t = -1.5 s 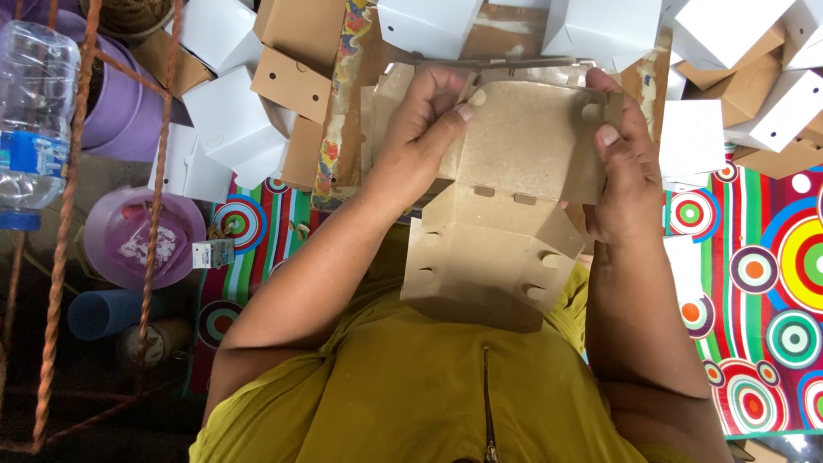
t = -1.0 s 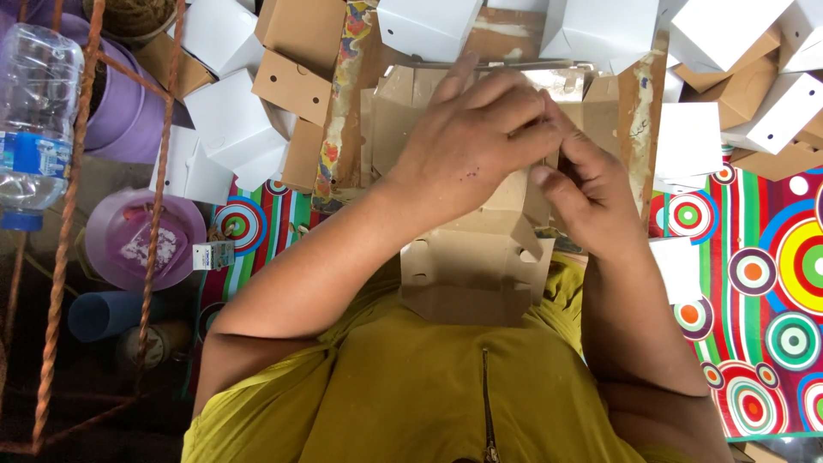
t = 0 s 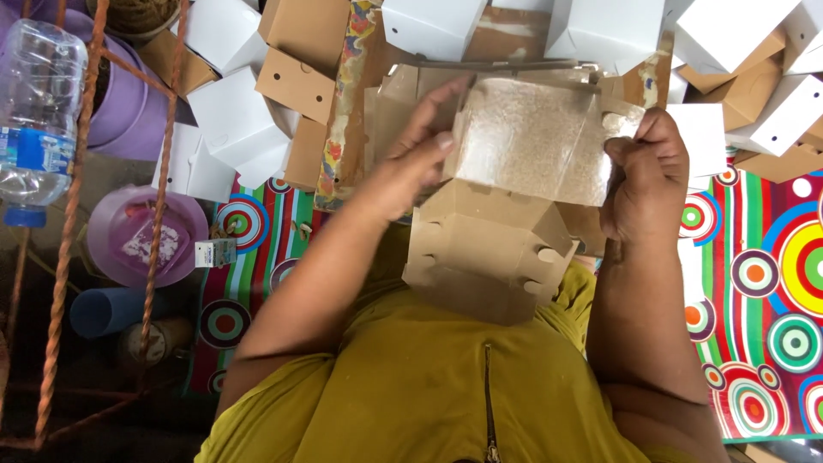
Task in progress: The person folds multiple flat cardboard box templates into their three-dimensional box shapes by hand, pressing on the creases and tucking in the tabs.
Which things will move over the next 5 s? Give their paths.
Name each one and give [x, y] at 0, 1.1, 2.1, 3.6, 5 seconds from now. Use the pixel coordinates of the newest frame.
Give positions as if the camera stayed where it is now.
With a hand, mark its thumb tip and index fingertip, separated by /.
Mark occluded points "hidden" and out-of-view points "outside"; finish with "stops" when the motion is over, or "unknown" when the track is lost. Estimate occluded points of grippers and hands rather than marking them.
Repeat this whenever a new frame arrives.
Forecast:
brown cardboard box template: [512, 190] [534, 205] [583, 110] [491, 134] [491, 134]
left hand: [457, 138]/[464, 76] [495, 189]/[511, 148] [499, 145]/[514, 105] [479, 186]/[485, 137] [475, 188]/[475, 142]
right hand: [615, 149]/[638, 157] [556, 162]/[559, 180] [670, 109]/[674, 116] [501, 160]/[522, 107] [502, 165]/[523, 112]

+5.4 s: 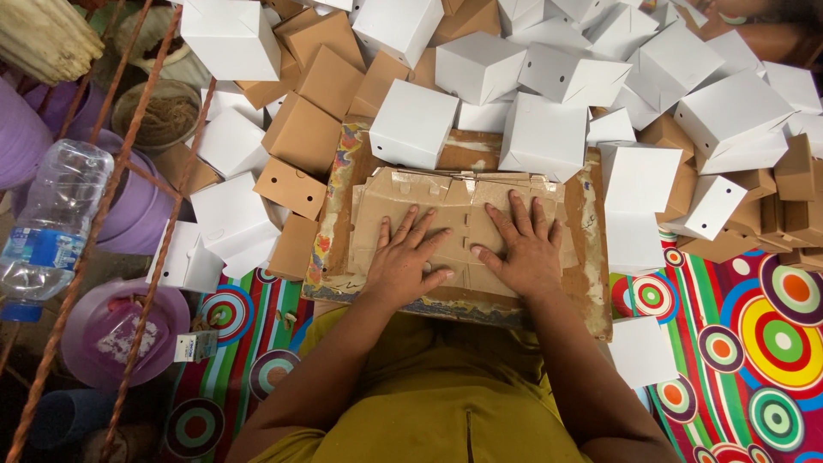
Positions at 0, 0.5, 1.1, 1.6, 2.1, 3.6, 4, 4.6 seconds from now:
left hand: [450, 272]/[448, 232] [451, 273]/[448, 232] [450, 272]/[450, 232] [443, 273]/[447, 231] [444, 272]/[446, 231] [433, 282]/[436, 239] [431, 278]/[434, 237] [429, 277]/[429, 236]

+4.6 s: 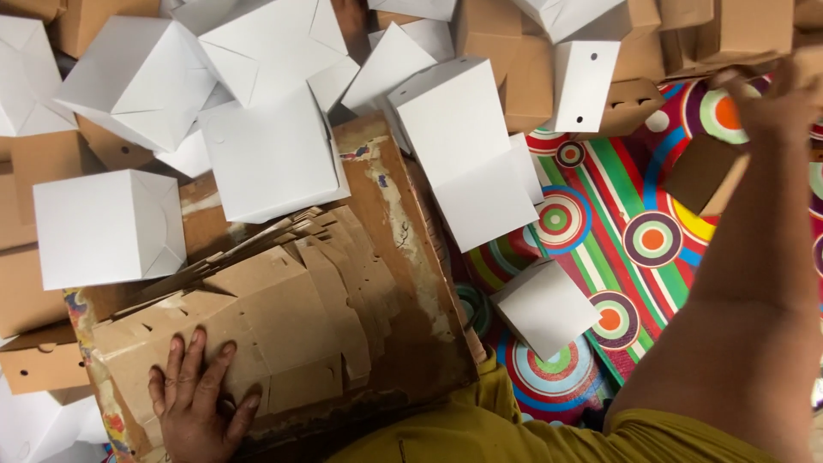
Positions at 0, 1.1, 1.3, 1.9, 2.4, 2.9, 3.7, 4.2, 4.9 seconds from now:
brown cardboard clamshell box: [707, 177] [635, 216] [312, 413] outside outside outside outside outside outside
left hand: [257, 392]/[229, 349] [237, 447]/[205, 399] outside outside/[143, 396] outside/[196, 416] outside/[189, 403] outside/[197, 404] outside/[188, 411] outside/[186, 445]
right hand: [730, 73]/[787, 49] [641, 226]/[682, 161] outside/[320, 292] outside/[222, 390] outside/[180, 458] outside/[193, 454] outside outside/[190, 461] outside/[212, 428]

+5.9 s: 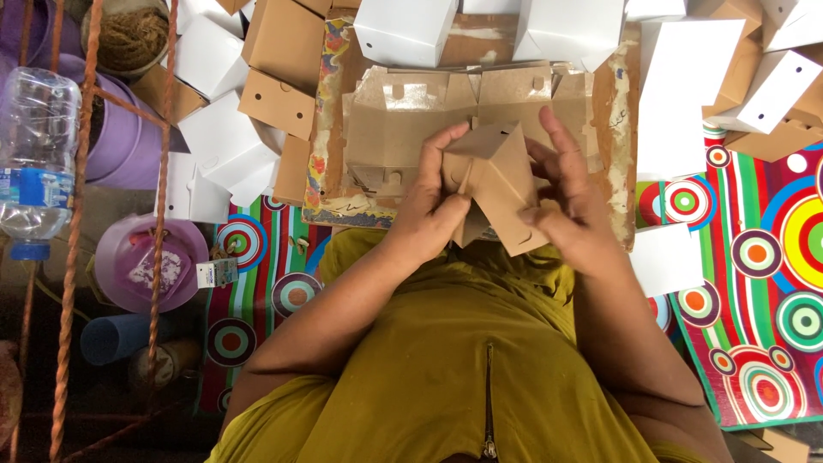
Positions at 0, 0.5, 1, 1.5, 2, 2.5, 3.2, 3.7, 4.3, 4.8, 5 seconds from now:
brown cardboard clamshell box: [495, 186] [502, 187] [544, 236] [526, 238] [534, 239] [517, 230] [501, 250] [524, 202] [520, 211] [514, 224] [524, 216]
left hand: [460, 202]/[466, 131] [455, 187]/[457, 139] [487, 258]/[514, 222] [501, 185]/[502, 154] [512, 168]/[525, 152] [511, 173]/[503, 161] [501, 178]/[498, 180] [451, 124]/[441, 133] [532, 148]/[531, 97] [524, 150]/[533, 121] [501, 146]/[519, 113]
right hand: [522, 217]/[546, 113] [504, 228]/[537, 145] [639, 174]/[653, 131] [608, 144]/[598, 115] [607, 156]/[608, 127] [569, 173]/[602, 130] [536, 179]/[527, 186] [642, 180]/[662, 104] [545, 187]/[577, 139] [567, 171]/[568, 165] [577, 157]/[580, 148]

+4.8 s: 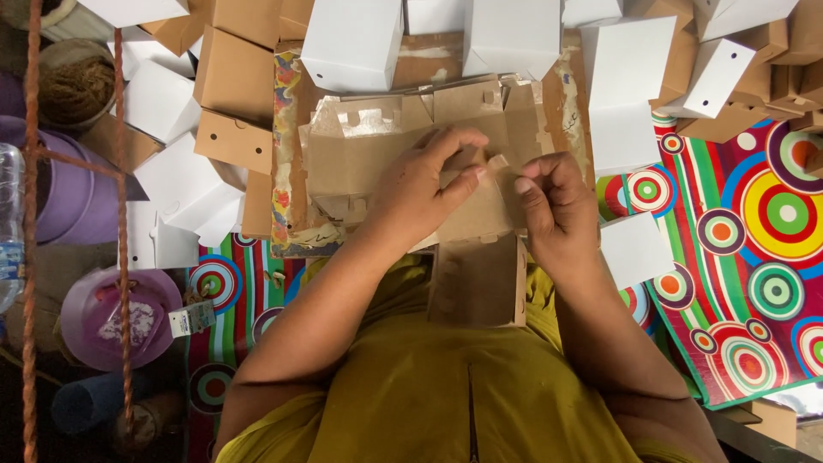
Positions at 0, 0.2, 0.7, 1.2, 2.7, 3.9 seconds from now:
brown cardboard clamshell box: [481, 239] [490, 230] [484, 168] [465, 240] [430, 273] [475, 277]
left hand: [480, 168]/[485, 139] [457, 167]/[470, 132] [369, 144]/[372, 121] [407, 138]/[427, 123] [425, 172]/[433, 173] [436, 199]/[424, 202]
right hand: [526, 181]/[526, 176] [533, 168]/[535, 158] [575, 165]/[583, 115] [570, 160]/[560, 138] [473, 193]/[469, 196] [455, 190]/[445, 192]

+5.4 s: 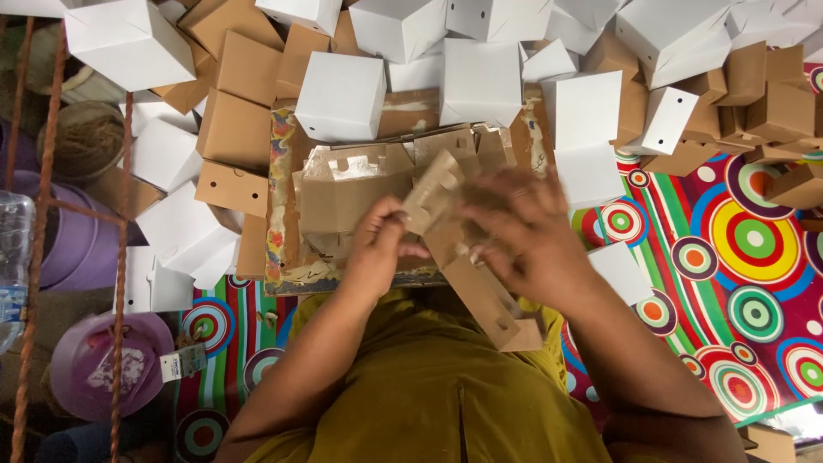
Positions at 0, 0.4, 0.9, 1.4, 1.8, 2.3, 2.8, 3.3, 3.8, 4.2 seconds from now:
brown cardboard clamshell box: [465, 257] [462, 242] [438, 239] [421, 289] [424, 288] [421, 291] [428, 289] [428, 286] [447, 275] [442, 286]
left hand: [402, 215]/[409, 218] [349, 209]/[348, 213] [357, 198]/[336, 182] [422, 218]/[422, 207] [426, 220]/[416, 222] [417, 225]/[411, 238] [433, 233]/[426, 236] [460, 248]/[441, 247] [440, 245]/[441, 243] [460, 247]/[450, 241]
right hand: [468, 244]/[462, 208] [528, 219]/[528, 149] [482, 208]/[505, 150] [440, 239]/[446, 195] [437, 235]/[455, 239] [442, 234]/[460, 249] [445, 234]/[461, 250] [461, 221]/[477, 242] [481, 214]/[489, 229] [463, 220]/[481, 235]

